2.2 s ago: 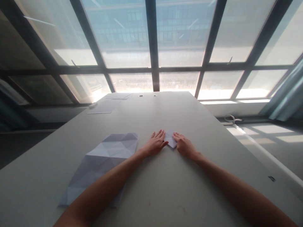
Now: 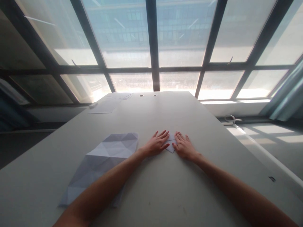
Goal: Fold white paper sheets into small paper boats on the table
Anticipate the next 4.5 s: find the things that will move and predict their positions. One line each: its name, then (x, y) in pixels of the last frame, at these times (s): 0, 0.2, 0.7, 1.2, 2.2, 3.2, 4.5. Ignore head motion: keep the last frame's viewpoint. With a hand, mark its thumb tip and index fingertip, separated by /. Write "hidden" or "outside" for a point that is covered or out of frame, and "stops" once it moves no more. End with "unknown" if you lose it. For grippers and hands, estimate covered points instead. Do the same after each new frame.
left hand: (169, 145)/(171, 134) (170, 147)/(171, 135) (170, 147)/(169, 134) (170, 145)/(169, 133) (170, 145)/(169, 141) (168, 144)/(170, 137) (169, 146)/(173, 139)
right hand: (173, 143)/(175, 134) (172, 144)/(171, 133) (176, 142)/(179, 134) (175, 142)/(170, 138) (172, 144)/(170, 140) (174, 142)/(170, 141) (177, 141)/(179, 136)

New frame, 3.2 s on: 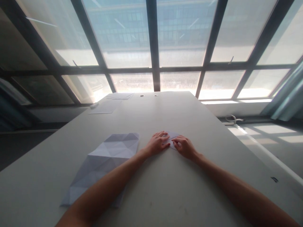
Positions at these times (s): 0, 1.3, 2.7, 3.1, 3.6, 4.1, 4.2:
left hand: (169, 144)/(171, 137) (170, 146)/(173, 140) (167, 136)/(166, 132) (166, 132)/(165, 130) (171, 144)/(174, 137) (174, 147)/(175, 136) (173, 147)/(175, 136)
right hand: (175, 142)/(171, 141) (178, 141)/(180, 136) (176, 136)/(176, 131) (179, 133)/(179, 134) (178, 137)/(179, 132) (172, 143)/(172, 135) (172, 143)/(173, 135)

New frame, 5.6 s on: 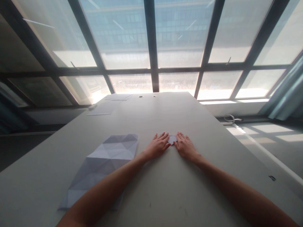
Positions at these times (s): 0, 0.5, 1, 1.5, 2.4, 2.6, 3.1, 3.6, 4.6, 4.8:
small folded white paper: (172, 139) (169, 140) (164, 140) (166, 138) (172, 136) (172, 136) (171, 141) stops
left hand: (170, 144)/(171, 136) (169, 142)/(166, 134) (163, 138)/(164, 140) (168, 142)/(166, 137) (170, 140)/(172, 134) (170, 141)/(174, 135) (166, 138)/(171, 135) (171, 145)/(171, 136) (171, 145)/(172, 135) unknown
right hand: (175, 142)/(176, 134) (176, 141)/(176, 143) (170, 148)/(167, 149) (173, 142)/(170, 143) (173, 139)/(171, 136) (173, 139)/(171, 136) (178, 138)/(171, 135) (172, 143)/(172, 136) stops

